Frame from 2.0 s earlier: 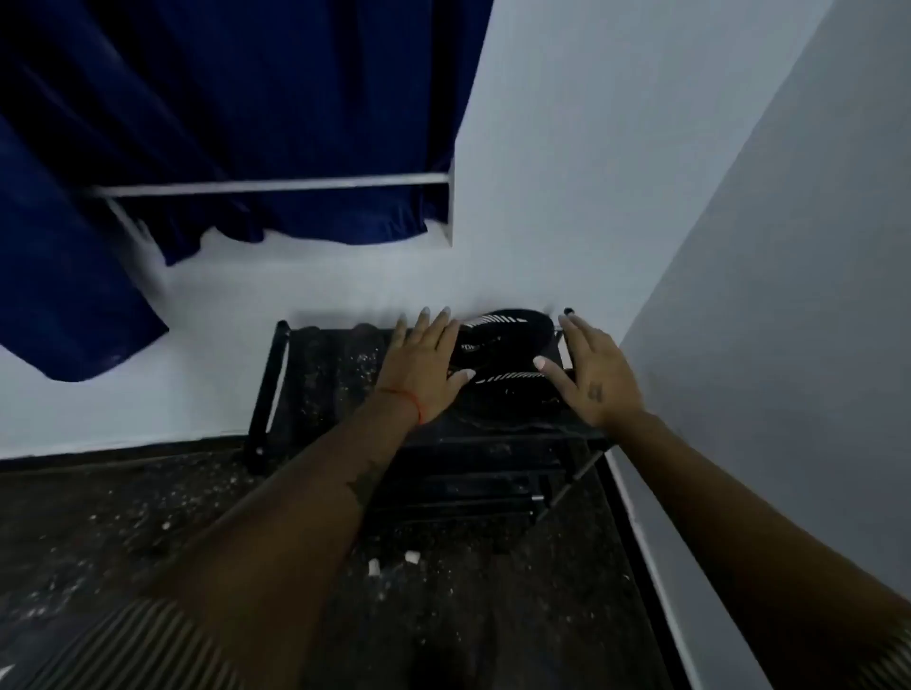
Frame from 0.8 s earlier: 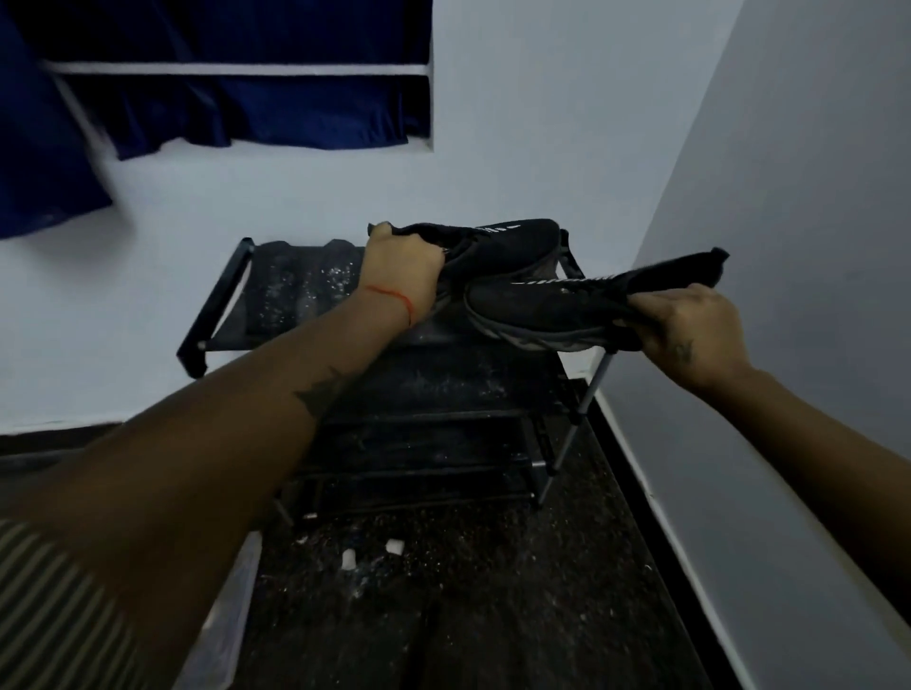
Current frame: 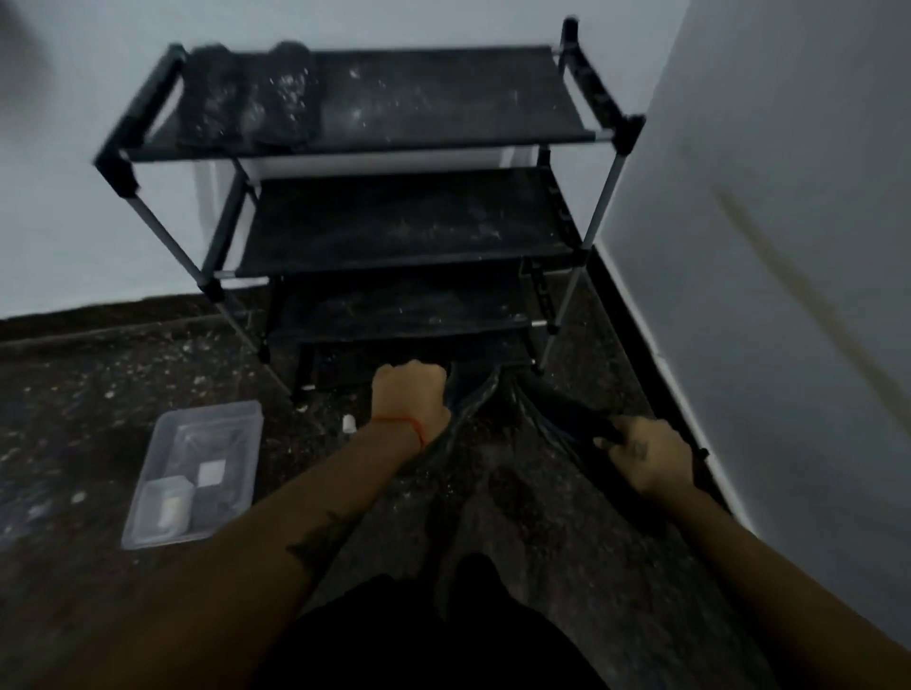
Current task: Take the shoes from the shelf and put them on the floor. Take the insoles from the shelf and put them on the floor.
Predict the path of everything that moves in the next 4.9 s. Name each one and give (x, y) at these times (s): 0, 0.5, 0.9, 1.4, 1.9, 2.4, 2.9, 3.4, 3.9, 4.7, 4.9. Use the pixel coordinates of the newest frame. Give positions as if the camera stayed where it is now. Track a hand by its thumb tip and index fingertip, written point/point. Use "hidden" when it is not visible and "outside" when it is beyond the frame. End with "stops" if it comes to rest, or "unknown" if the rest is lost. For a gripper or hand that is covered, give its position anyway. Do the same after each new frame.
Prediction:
black sneaker with white stripes: (455, 401) (466, 420) (471, 436) (476, 428) stops
black sneaker with white stripes: (587, 438) (538, 432) (546, 435) stops
dark grey insole: (209, 97) (209, 97) (209, 97) (209, 97) (209, 97) (209, 97) (215, 96) (211, 95) (175, 236) (308, 494) (316, 510)
dark grey insole: (288, 94) (288, 94) (288, 94) (288, 94) (288, 94) (288, 94) (296, 106) (288, 99) (293, 226) (374, 456) (373, 479)
left hand: (445, 390)/(439, 388) (470, 446)/(468, 440) (478, 463)/(482, 458) (483, 426)/(459, 398) (363, 328)/(315, 280) (150, 60)/(128, 59) (193, 120)/(178, 112) (185, 120)/(185, 106) (179, 279)/(178, 261) (296, 518)/(293, 506) (304, 535)/(301, 524)
right hand: (597, 434)/(601, 418) (553, 440)/(556, 434) (547, 466)/(549, 459) (528, 445)/(548, 427) (447, 320)/(481, 280) (276, 70)/(315, 37) (298, 108)/(317, 99) (307, 102)/(293, 97) (312, 229)/(297, 215) (389, 453)/(379, 445) (389, 474)/(380, 467)

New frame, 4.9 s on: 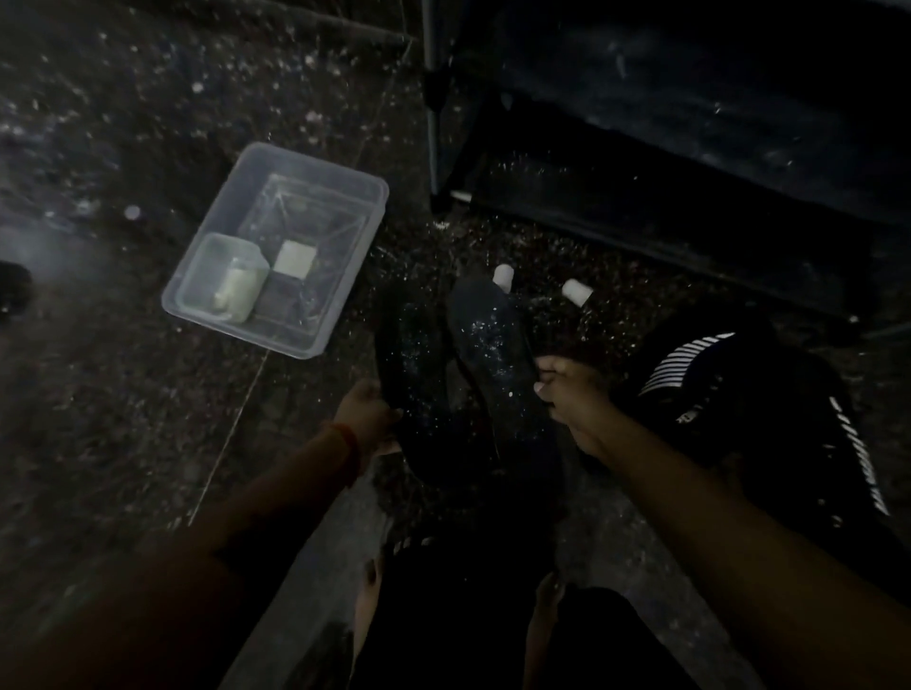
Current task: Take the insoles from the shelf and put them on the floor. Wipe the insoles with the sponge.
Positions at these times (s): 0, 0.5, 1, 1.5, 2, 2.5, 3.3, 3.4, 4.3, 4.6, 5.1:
dark grey insole: (416, 381) (415, 393) (246, 424) (246, 424) (246, 424) (246, 424) (409, 385) (421, 392) hidden hidden hidden
dark grey insole: (501, 373) (488, 382) (514, 417) stops
small off-white sponge: (236, 292) (236, 292) (236, 292) (236, 292) (278, 270) (328, 244) (438, 373) (450, 366) hidden hidden hidden
left hand: (391, 411)/(395, 397) (408, 415)/(394, 409) (337, 320)/(301, 303) (233, 304)/(165, 276) (229, 307)/(168, 281) (293, 296)/(249, 262) (395, 377)/(397, 374) (400, 374)/(403, 373) unknown
right hand: (540, 387)/(526, 368) (510, 390)/(517, 367) (402, 312)/(424, 277) (198, 280)/(200, 250) (212, 275)/(227, 273) (314, 230)/(330, 237) (437, 355)/(438, 372) (452, 351)/(450, 363) unknown

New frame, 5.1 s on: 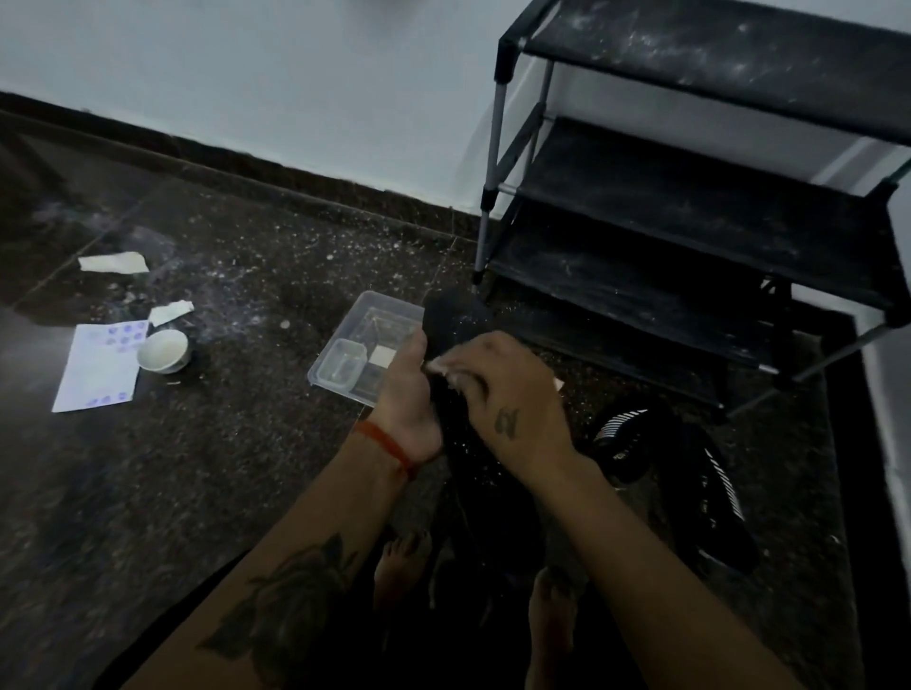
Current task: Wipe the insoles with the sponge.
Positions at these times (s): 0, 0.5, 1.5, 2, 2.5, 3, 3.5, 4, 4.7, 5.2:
dark grey insole: (473, 434) (465, 422) (462, 412) (453, 415) (452, 415) (447, 414) (448, 414) (450, 413) (450, 408) (450, 405)
small off-white sponge: (441, 368) (475, 328) (492, 322) (478, 344) (459, 354) (442, 354) (443, 321) (488, 315) (507, 329) (515, 317)
left hand: (421, 327)/(483, 345) (419, 329)/(479, 337) (434, 322)/(488, 341) (435, 323)/(486, 351) (429, 321)/(484, 343) (432, 319)/(482, 342) (441, 320)/(486, 343) (438, 320)/(489, 346) (436, 322)/(486, 349) (432, 316)/(480, 334)
right hand: (456, 365)/(441, 356) (487, 331)/(469, 316) (507, 334)/(482, 313) (497, 348)/(472, 344) (482, 357)/(454, 356) (466, 357)/(435, 348) (465, 341)/(443, 323) (500, 331)/(484, 301) (521, 336)/(500, 316) (538, 330)/(514, 309)

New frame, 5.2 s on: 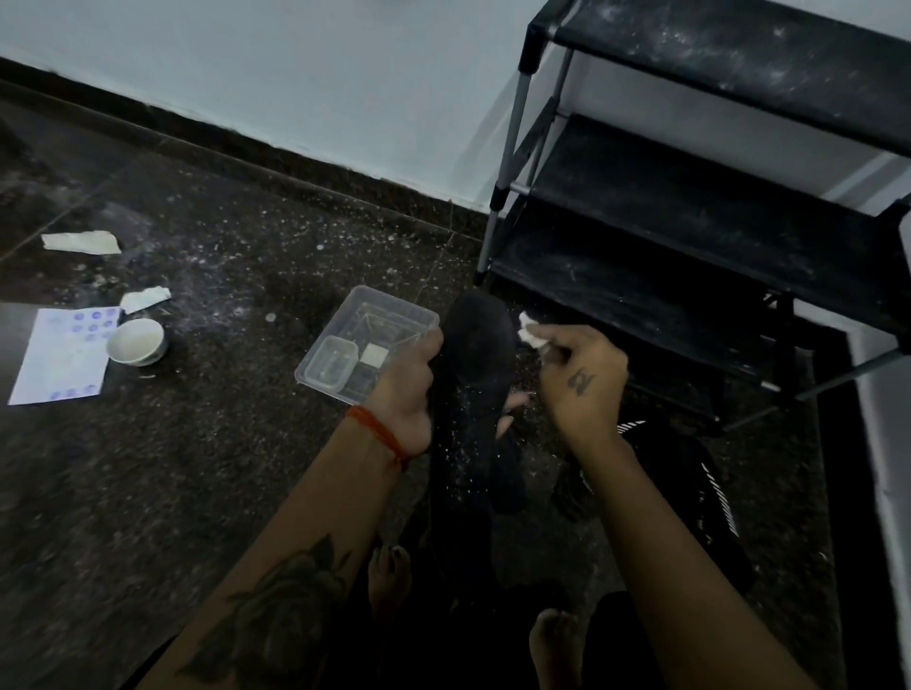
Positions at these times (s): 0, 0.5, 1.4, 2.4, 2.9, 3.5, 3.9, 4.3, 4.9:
dark grey insole: (464, 431) (459, 424) (453, 423) (459, 400) (456, 401) (458, 409) (473, 400) (475, 396) (478, 392)
small off-white sponge: (531, 331) (481, 354) (430, 359) (460, 379) (439, 365) (451, 390) (481, 332) (499, 343) (496, 343)
left hand: (443, 328)/(493, 349) (430, 321)/(499, 346) (421, 315)/(482, 338) (430, 315)/(488, 337) (436, 320)/(492, 340) (439, 325)/(490, 340) (458, 322)/(506, 345) (461, 318)/(515, 337) (459, 321)/(513, 339)
right hand: (556, 347)/(532, 324) (516, 355)/(482, 346) (459, 378)/(431, 364) (498, 380)/(466, 375) (471, 380)/(441, 370) (485, 397)/(450, 393) (497, 364)/(474, 336) (529, 371)/(500, 349) (525, 366)/(496, 348)

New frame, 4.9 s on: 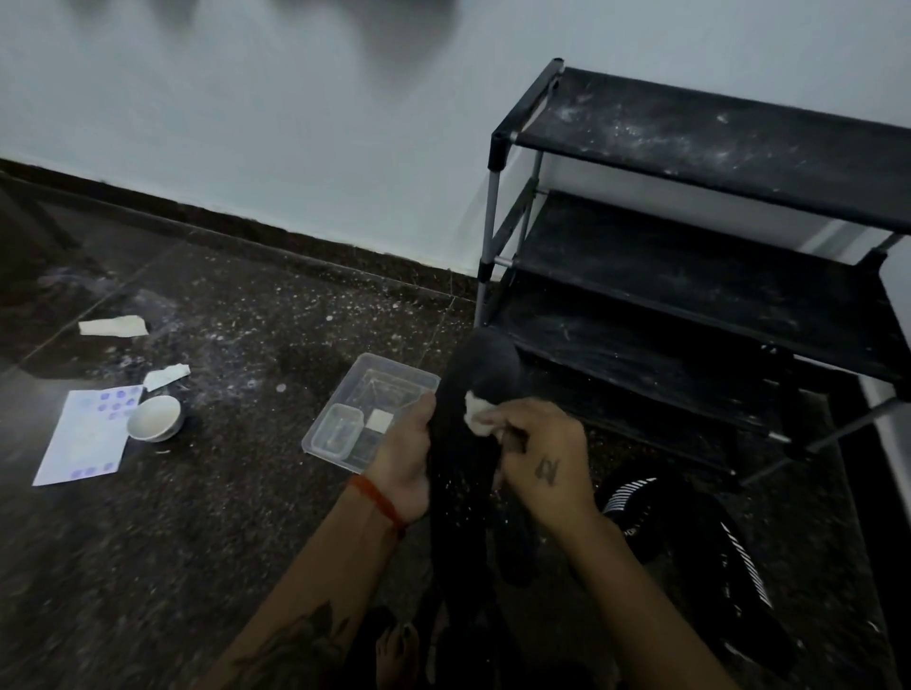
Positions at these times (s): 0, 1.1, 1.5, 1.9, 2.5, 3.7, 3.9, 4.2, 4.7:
dark grey insole: (464, 462) (465, 454) (463, 461) (469, 457) (469, 463) (672, 370) (719, 390) (630, 392) (662, 208)
small off-white sponge: (478, 414) (464, 435) (442, 441) (470, 399) (468, 416) (705, 394) (746, 290) (633, 337) (623, 121)
left hand: (443, 393)/(495, 409) (434, 391)/(483, 395) (431, 390)/(484, 400) (439, 392)/(489, 404) (455, 391)/(506, 402) (605, 257)/(723, 303) (637, 221)/(878, 302) (554, 180)/(702, 247) outside/(774, 12)
right hand: (507, 435)/(478, 419) (494, 444)/(463, 438) (475, 449)/(442, 445) (492, 432)/(464, 405) (499, 431)/(469, 417) (779, 398)/(704, 392) (821, 322)/(748, 286) (754, 376)/(611, 368) (728, 220)/(543, 146)

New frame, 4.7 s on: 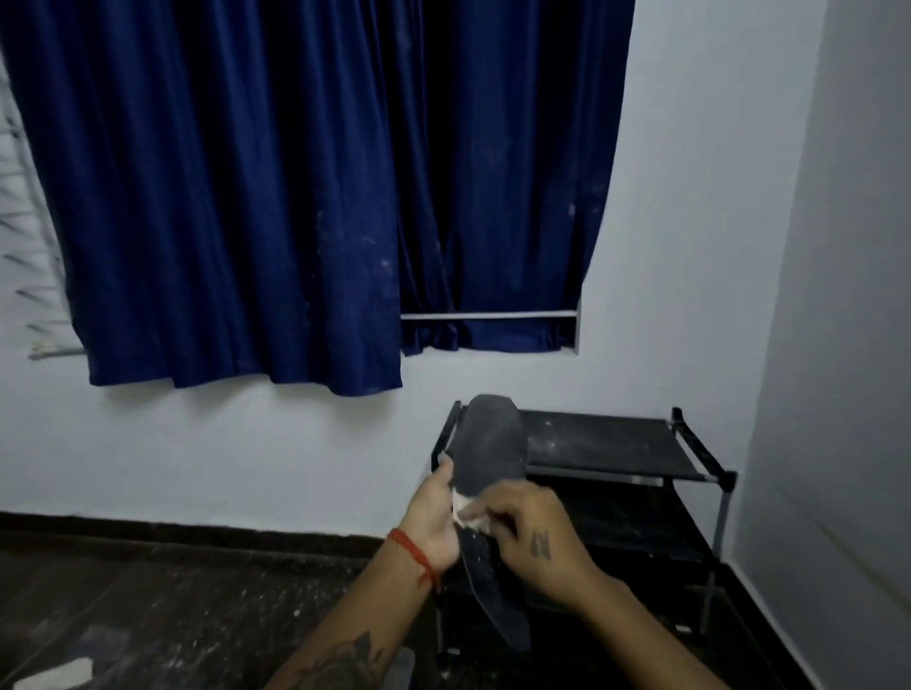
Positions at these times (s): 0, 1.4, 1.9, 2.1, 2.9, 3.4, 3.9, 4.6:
dark grey insole: (491, 512) (505, 499) (539, 460) (544, 462) (519, 468) (492, 512) (486, 549) (479, 619)
small off-white sponge: (468, 511) (526, 479) (548, 450) (553, 457) (528, 484) (492, 551) (487, 579) (470, 634)
left hand: (448, 452)/(500, 466) (474, 431)/(524, 452) (502, 393)/(559, 415) (511, 392)/(560, 418) (491, 426)/(528, 447) (458, 461)/(500, 474) (450, 509)/(499, 523) (444, 571)/(487, 588)
right hand: (490, 523)/(457, 518) (550, 492)/(528, 488) (571, 477)/(555, 466) (579, 470)/(555, 471) (555, 496)/(533, 494) (517, 561)/(492, 566) (516, 590)/(489, 589) (495, 645)/(469, 640)

